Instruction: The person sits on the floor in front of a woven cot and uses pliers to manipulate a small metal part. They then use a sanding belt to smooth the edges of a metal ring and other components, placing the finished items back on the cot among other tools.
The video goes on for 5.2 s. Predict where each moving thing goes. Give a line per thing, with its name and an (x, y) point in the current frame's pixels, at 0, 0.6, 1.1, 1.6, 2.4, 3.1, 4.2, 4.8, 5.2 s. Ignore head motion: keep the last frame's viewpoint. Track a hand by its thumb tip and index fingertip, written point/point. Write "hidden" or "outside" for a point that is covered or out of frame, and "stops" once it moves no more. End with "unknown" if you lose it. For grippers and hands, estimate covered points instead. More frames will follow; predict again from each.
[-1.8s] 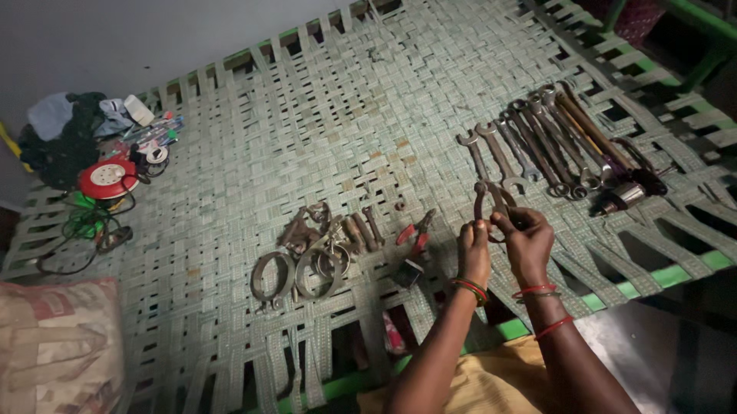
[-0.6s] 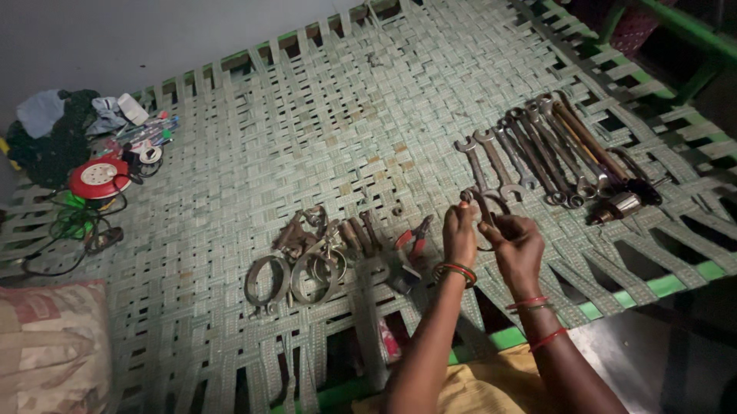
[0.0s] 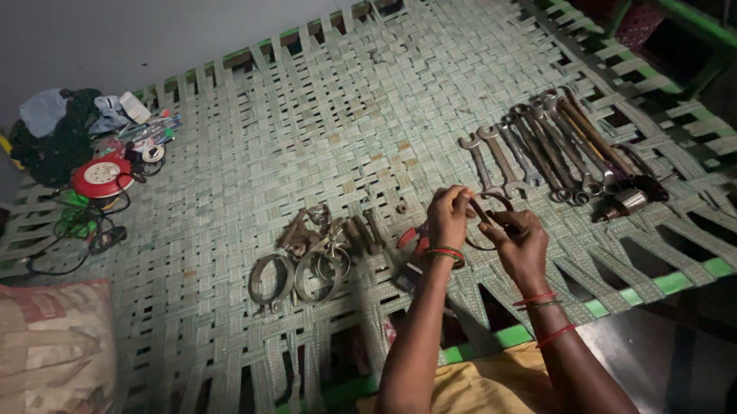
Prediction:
rusty metal ring clamp: (488, 219) (490, 213) (510, 219) (517, 219) (539, 202) (536, 203) (542, 214) stops
left hand: (468, 189)/(470, 194) (474, 204)/(469, 198) (492, 235)/(482, 216) (493, 245)/(487, 229) (504, 258)/(513, 229) (506, 265)/(514, 227) (443, 244)/(432, 228) (410, 249)/(403, 241) (427, 247)/(419, 230)
right hand: (484, 226)/(494, 217) (487, 225)/(499, 213) (508, 227)/(520, 220) (516, 228)/(525, 220) (531, 204)/(544, 199) (534, 205)/(541, 202) (455, 252)/(456, 249) (439, 267)/(434, 257) (437, 268)/(430, 253)

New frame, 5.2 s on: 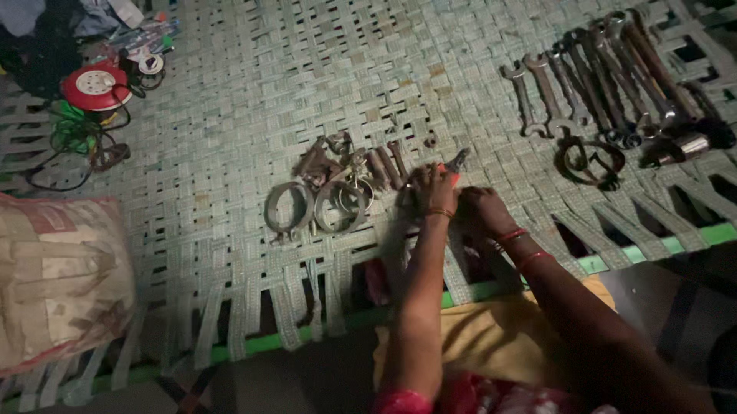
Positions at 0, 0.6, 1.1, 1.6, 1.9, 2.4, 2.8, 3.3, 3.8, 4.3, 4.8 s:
red-handled pliers: (449, 169) (412, 161) (468, 158) (475, 174) (480, 177) (486, 179) (493, 171) (495, 163) (496, 159) (509, 162) (520, 158)
left hand: (457, 188)/(450, 171) (405, 158)/(396, 154) (450, 177)/(458, 181) (478, 168)/(476, 170) (474, 167)/(482, 168) (479, 170)/(484, 160) (484, 159)/(496, 153) (485, 149)/(496, 148) (489, 135)/(496, 147) (506, 134)/(509, 129) (520, 149)/(508, 131)
right hand: (466, 210)/(460, 195) (463, 204)/(456, 195) (479, 165)/(468, 167) (489, 170)/(481, 190) (500, 163)/(498, 188) (492, 187)/(476, 178) (493, 179)/(489, 192) (489, 168)/(490, 188) (501, 169)/(490, 185) (535, 152)/(512, 164) (542, 153)/(538, 169)

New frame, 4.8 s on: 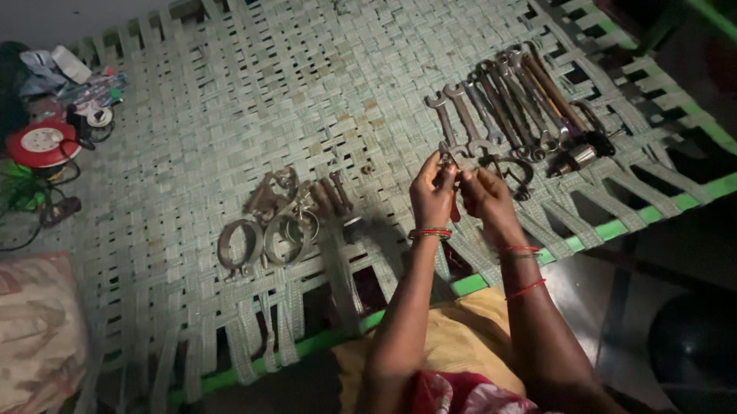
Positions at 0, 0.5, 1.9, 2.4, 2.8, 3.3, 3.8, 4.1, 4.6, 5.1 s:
red-handled pliers: (453, 177) (445, 179) (435, 187) (449, 175) (443, 175) (462, 173) (474, 177) (475, 190) (465, 188) (472, 191)
left hand: (452, 168)/(441, 152) (437, 172)/(439, 160) (426, 178)/(431, 172) (448, 177)/(440, 162) (436, 181)/(440, 180) (456, 187)/(456, 170) (457, 194)/(455, 174) (465, 190)/(461, 183) (456, 186)/(452, 185) (460, 194)/(458, 188)
right hand: (467, 172)/(466, 187) (451, 180)/(455, 190) (443, 190)/(449, 199) (459, 178)/(458, 190) (445, 180)/(445, 201) (463, 174)/(467, 195) (467, 175)/(473, 183) (487, 170)/(476, 189) (463, 179)/(457, 177) (464, 182)/(465, 188)

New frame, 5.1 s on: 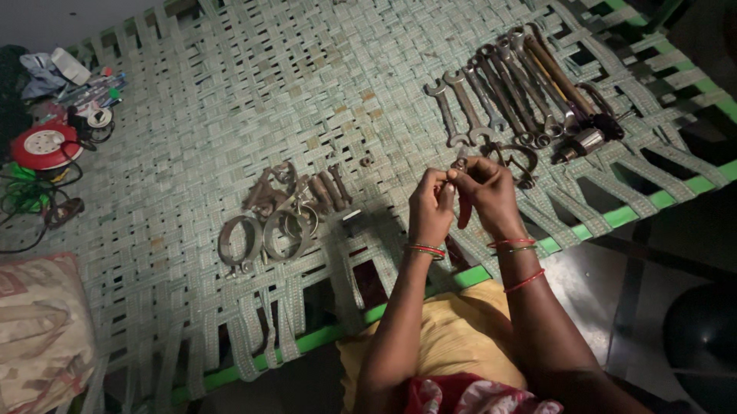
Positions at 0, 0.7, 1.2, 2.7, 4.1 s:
red-handled pliers: (462, 181) (460, 180) (474, 194) (458, 188) (458, 190)
left hand: (450, 184)/(448, 179) (451, 183)/(448, 182) (467, 192)/(461, 191) (439, 178)/(472, 183) (429, 177)/(448, 170)
right hand: (453, 171)/(455, 178) (457, 177)/(459, 185) (487, 153)/(477, 164) (450, 183)/(453, 167) (468, 180)/(461, 174)

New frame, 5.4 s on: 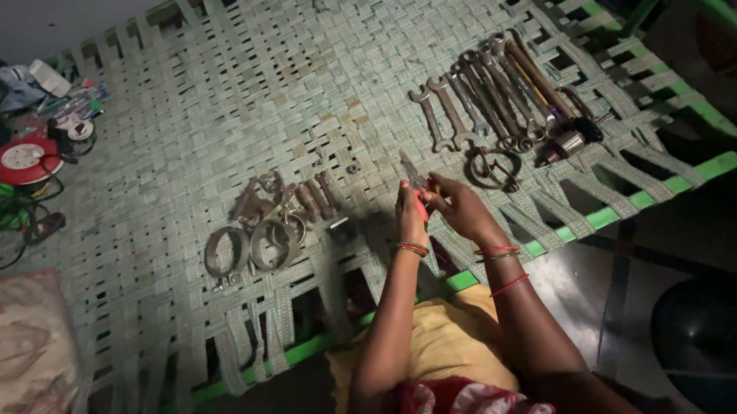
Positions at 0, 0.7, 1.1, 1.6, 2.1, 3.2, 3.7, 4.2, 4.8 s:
red-handled pliers: (418, 187) (450, 178) (457, 175) (456, 178) (450, 195) stops
small dark block with white edge: (342, 231) (342, 231) (342, 231) (342, 231) (342, 231) (356, 231) (389, 197) (407, 196) (399, 199)
left hand: (403, 182)/(420, 189) (447, 173)/(452, 179) (461, 185)/(461, 173) (465, 177)/(460, 164) (428, 181)/(428, 174) (372, 217)/(356, 216) (376, 187)/(377, 185) (399, 191)/(401, 179) (394, 184)/(396, 186)
right hand: (425, 197)/(432, 177) (447, 194)/(460, 182) (459, 193)/(463, 187) (455, 207)/(456, 192) (432, 210)/(431, 197) (392, 226)/(390, 220) (401, 194)/(396, 186) (420, 184)/(412, 183) (398, 201)/(397, 189)

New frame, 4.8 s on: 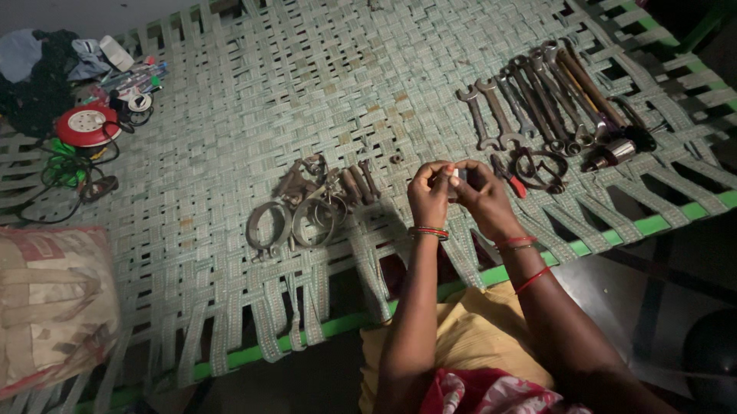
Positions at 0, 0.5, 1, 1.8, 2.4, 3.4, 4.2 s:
small dark block with white edge: (455, 178) (465, 183) (467, 175) (477, 169) (482, 174) (471, 176) (481, 166)
left hand: (449, 165)/(449, 168) (459, 168)/(462, 165) (464, 167)/(464, 152) (477, 179)/(469, 153) (475, 175)/(474, 167) (458, 166)/(455, 166) (475, 171)/(471, 162)
right hand: (454, 180)/(453, 169) (462, 182)/(461, 171) (473, 167)/(468, 163) (489, 174)/(485, 160) (494, 168)/(483, 158) (483, 183)/(467, 165) (492, 170)/(479, 155)

